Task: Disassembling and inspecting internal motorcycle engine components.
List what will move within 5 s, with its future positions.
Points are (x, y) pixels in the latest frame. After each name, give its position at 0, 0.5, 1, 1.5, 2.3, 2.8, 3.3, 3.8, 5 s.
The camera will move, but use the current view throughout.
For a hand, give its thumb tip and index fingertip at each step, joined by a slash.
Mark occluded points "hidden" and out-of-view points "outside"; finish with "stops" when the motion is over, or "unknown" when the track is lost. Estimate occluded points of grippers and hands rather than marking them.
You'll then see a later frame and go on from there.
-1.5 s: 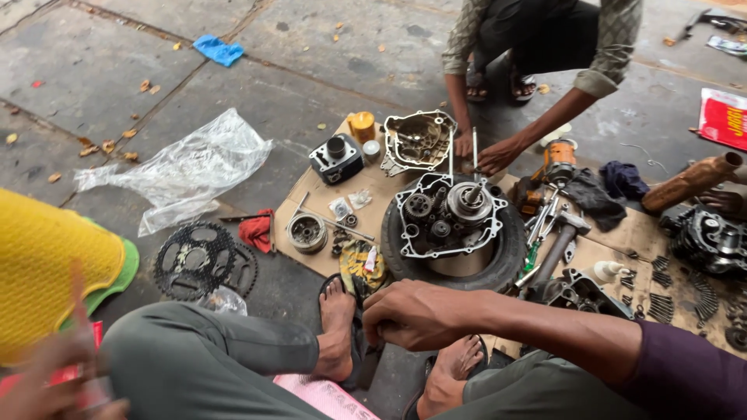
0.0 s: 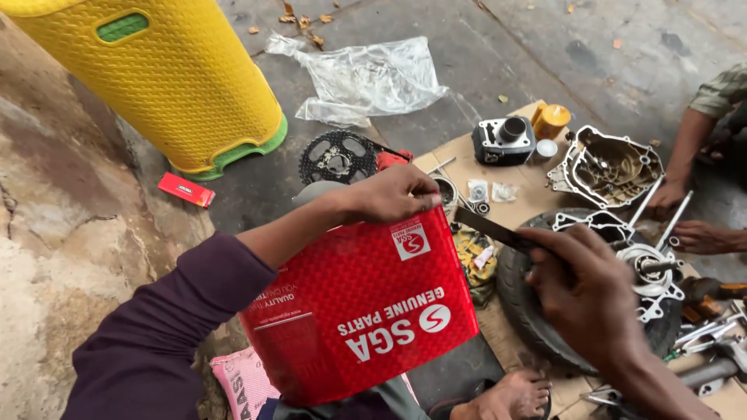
red SGA Genuine Parts bag: (360, 301) (366, 306) (363, 305) (367, 303) (362, 296) (359, 294) (359, 292) (351, 283) (350, 279)
dark flat cutting blade: (496, 231) (457, 228) (447, 224) (458, 226) (441, 212) (438, 214) (435, 216) (432, 217) hidden
left hand: (439, 201)/(424, 208) (443, 194)/(425, 209) (440, 196)/(421, 210) (436, 190)/(422, 210) (429, 188)/(423, 191) (412, 198)/(414, 192) (414, 189)/(419, 186) (412, 189)/(412, 180) (422, 196)/(421, 191)
right hand: (534, 252)/(520, 232) (491, 268)/(478, 227) (463, 272)/(460, 225) (477, 260)/(477, 230) (456, 244)/(448, 199) (445, 246)/(441, 204) (433, 236)/(431, 199) (439, 240)/(438, 207) (454, 284)/(435, 246)

